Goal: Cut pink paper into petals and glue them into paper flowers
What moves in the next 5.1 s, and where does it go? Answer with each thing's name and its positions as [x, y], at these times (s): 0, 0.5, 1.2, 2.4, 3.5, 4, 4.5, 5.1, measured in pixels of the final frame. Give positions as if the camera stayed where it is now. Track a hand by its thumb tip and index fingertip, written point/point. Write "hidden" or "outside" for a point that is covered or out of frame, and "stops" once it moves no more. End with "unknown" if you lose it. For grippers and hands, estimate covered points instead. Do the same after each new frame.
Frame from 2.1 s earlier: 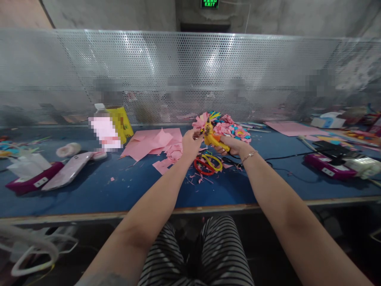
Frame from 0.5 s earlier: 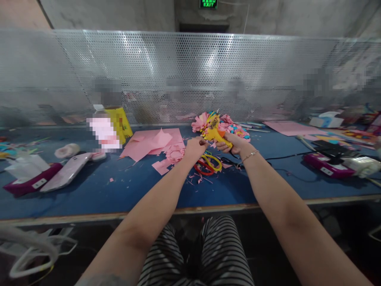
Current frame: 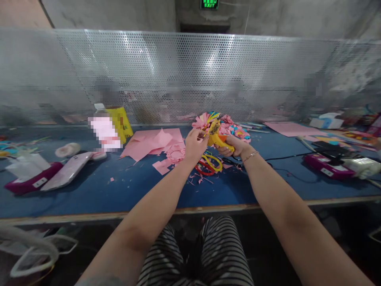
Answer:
right hand: [216, 142]/[217, 146] [216, 144]/[217, 148] [210, 139]/[213, 146] [214, 135]/[215, 142] [212, 136]/[214, 143] stops

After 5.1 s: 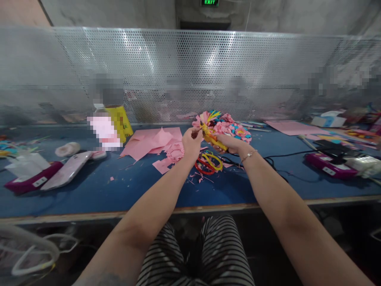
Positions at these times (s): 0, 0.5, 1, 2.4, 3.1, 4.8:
yellow hot glue gun: [211, 137] [210, 137] [209, 137] [214, 135] [213, 131] [214, 130]
tiny pink paper piece: [200, 130] [198, 130] [199, 133] [206, 141] [205, 139] [210, 141]
left hand: [201, 131]/[201, 130] [199, 131]/[201, 133] [199, 135]/[201, 137] [205, 144]/[207, 145] [204, 139]/[207, 143] [212, 143]/[211, 146]
right hand: [210, 135]/[213, 143] [209, 137]/[211, 144] [209, 137]/[211, 144] [214, 136]/[215, 140] [215, 129]/[216, 140] [215, 129]/[217, 138]

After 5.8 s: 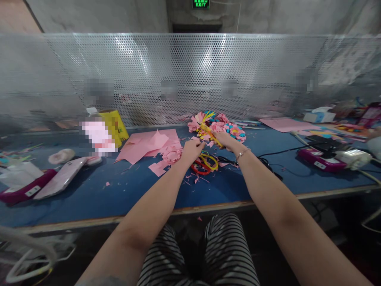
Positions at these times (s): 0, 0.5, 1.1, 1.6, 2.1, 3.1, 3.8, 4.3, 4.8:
yellow hot glue gun: [209, 131] [209, 132] [211, 120] [210, 123] [209, 124] [211, 121] [211, 124] [205, 124] [202, 123]
tiny pink paper piece: [203, 142] [204, 143] [207, 139] [208, 142] [208, 143] [208, 142] [201, 139] [195, 133] [192, 132]
left hand: [205, 144]/[203, 150] [202, 145]/[204, 149] [207, 140]/[204, 145] [207, 141]/[202, 149] [209, 143]/[203, 150] [209, 142]/[201, 150] [199, 142]/[203, 140] [198, 133]/[198, 133] [193, 130]/[193, 132]
right hand: [209, 130]/[212, 140] [210, 131]/[213, 140] [211, 140]/[213, 133] [210, 144]/[212, 134] [210, 145]/[212, 136] [210, 142]/[213, 135] [211, 143]/[212, 134] [208, 135]/[209, 129] [209, 135]/[207, 130]

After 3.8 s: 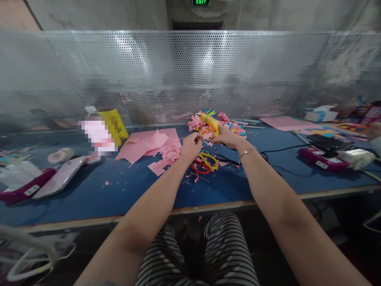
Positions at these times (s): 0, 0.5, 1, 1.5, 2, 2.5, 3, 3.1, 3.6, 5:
yellow hot glue gun: [211, 123] [205, 123] [202, 122] [207, 119] [208, 129] [207, 134] [204, 136] [204, 136] [203, 136] [215, 126]
tiny pink paper piece: [201, 137] [195, 132] [191, 131] [195, 133] [200, 139] [198, 137] [194, 133] [193, 133] [193, 134] hidden
left hand: [199, 141]/[204, 139] [198, 132]/[198, 132] [193, 129]/[193, 131] [194, 131]/[194, 132] [200, 143]/[203, 142] [199, 140]/[201, 138] [198, 133]/[195, 136] [196, 132]/[195, 136] [193, 134]/[196, 136] [206, 146]/[209, 149]
right hand: [211, 142]/[213, 133] [208, 134]/[209, 127] [209, 134]/[207, 128] [210, 132]/[210, 125] [211, 134]/[209, 134] [211, 138]/[207, 138] [209, 142]/[206, 140] [209, 142]/[206, 141] [208, 142]/[206, 140] [222, 133]/[216, 132]

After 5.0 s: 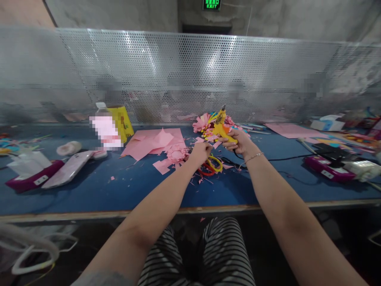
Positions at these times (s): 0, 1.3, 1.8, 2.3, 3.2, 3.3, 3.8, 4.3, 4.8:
yellow hot glue gun: [221, 129] [224, 127] [219, 127] [222, 125] [243, 121] [249, 124] [269, 132] [257, 141] [262, 145]
right hand: [228, 136]/[222, 135] [223, 136]/[221, 134] [223, 137]/[220, 134] [224, 137]/[221, 134] [237, 132]/[237, 124] unknown

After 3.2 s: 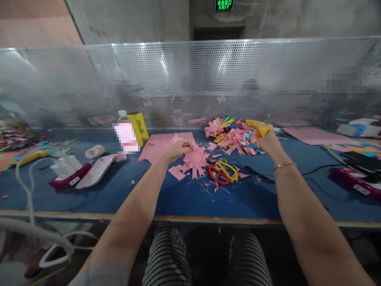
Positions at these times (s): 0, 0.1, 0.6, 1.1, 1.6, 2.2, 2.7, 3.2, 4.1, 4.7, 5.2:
yellow hot glue gun: [260, 128] [267, 130] [289, 138] [275, 148] [281, 153] stops
pink paper flower: [195, 160] [194, 159] [193, 161] [192, 162] [187, 164] [186, 164] [185, 165] [185, 166] [191, 166] stops
pink paper strip: hidden hidden hidden hidden hidden hidden hidden hidden [207, 143] [207, 146] [198, 148]
left hand: [193, 151]/[193, 149] [191, 151]/[192, 146] [187, 157]/[194, 146] [187, 157]/[192, 149] [184, 161]/[189, 152] [189, 147]/[185, 152] [189, 147]/[187, 151] [189, 150]/[187, 152] [202, 152]/[200, 151] [202, 150]/[202, 152] [194, 148]/[190, 146]

